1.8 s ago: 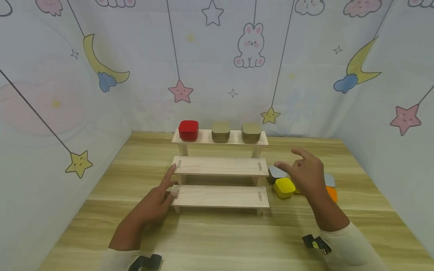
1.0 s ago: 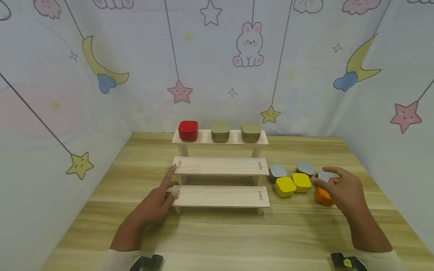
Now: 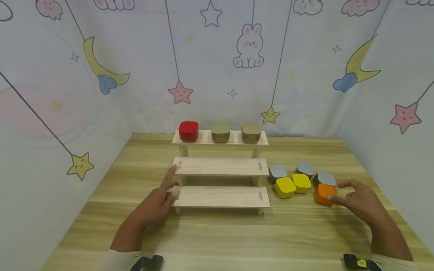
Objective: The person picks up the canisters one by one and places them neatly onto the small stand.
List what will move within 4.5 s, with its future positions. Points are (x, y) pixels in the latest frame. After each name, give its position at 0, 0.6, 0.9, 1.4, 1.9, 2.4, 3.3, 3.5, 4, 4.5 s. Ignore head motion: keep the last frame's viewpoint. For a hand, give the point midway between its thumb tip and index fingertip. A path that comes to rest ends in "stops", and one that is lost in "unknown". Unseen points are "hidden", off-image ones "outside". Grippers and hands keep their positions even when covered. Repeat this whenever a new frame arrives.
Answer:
orange canister: (325, 194) (325, 194) (325, 194) (327, 194) (326, 194) (326, 194) (326, 188) (325, 185) (311, 175) (289, 165)
right hand: (326, 189) (324, 195) (323, 195) (322, 195) (322, 194) (321, 194) (320, 190) (319, 189) (307, 183) (285, 172)

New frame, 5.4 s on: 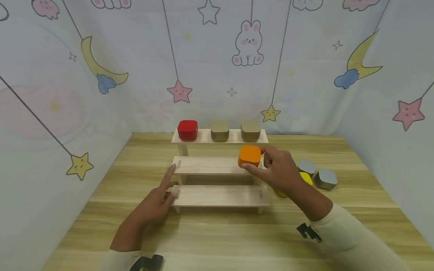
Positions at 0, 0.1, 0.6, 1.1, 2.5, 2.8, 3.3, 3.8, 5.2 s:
orange canister: (250, 157) (245, 156) (219, 159) (199, 162) (187, 161) stops
right hand: (246, 161) (241, 160) (218, 165) (197, 166) (187, 166) (187, 166) (186, 166) (187, 170) (249, 176)

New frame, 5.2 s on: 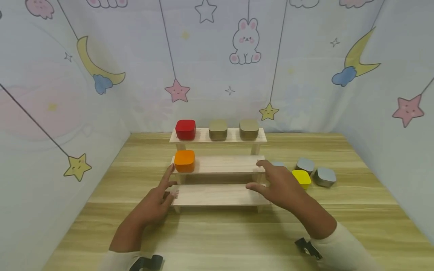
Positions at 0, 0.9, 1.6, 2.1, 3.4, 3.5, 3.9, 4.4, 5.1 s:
right hand: (248, 175) (283, 171) (294, 175) (293, 176) (293, 177) (293, 177) (296, 177) (303, 177) (301, 174)

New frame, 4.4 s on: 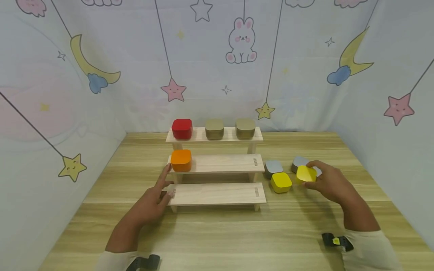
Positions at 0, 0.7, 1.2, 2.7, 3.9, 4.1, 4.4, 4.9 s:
yellow canister: (306, 175) (302, 173) (285, 173) (228, 159) (216, 159) stops
right hand: (299, 175) (297, 172) (277, 173) (222, 158) (210, 158) stops

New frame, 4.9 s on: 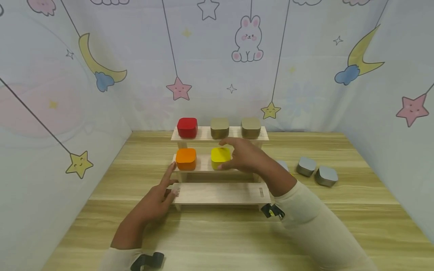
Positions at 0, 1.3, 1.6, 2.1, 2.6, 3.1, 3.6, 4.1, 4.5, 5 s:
yellow canister: (288, 180) (288, 180) (288, 180) (288, 180) (288, 180) (291, 183) (291, 183) (292, 184) (294, 179) (296, 169)
right hand: (215, 156) (268, 169) (276, 172) (280, 176) (282, 179) (282, 182) (284, 182) (286, 182) (289, 178) (290, 169)

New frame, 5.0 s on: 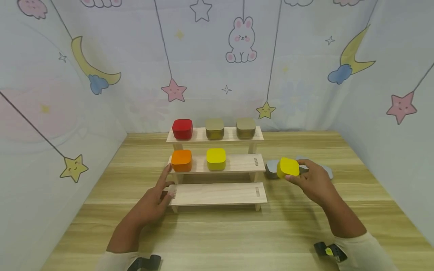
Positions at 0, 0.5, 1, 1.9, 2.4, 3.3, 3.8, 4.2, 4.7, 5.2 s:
yellow canister: (288, 169) (286, 160) (274, 155) (251, 156) (250, 157) stops
right hand: (286, 168) (282, 161) (270, 156) (247, 154) (246, 154) (246, 155) (248, 157) (256, 159) (272, 161) (291, 162)

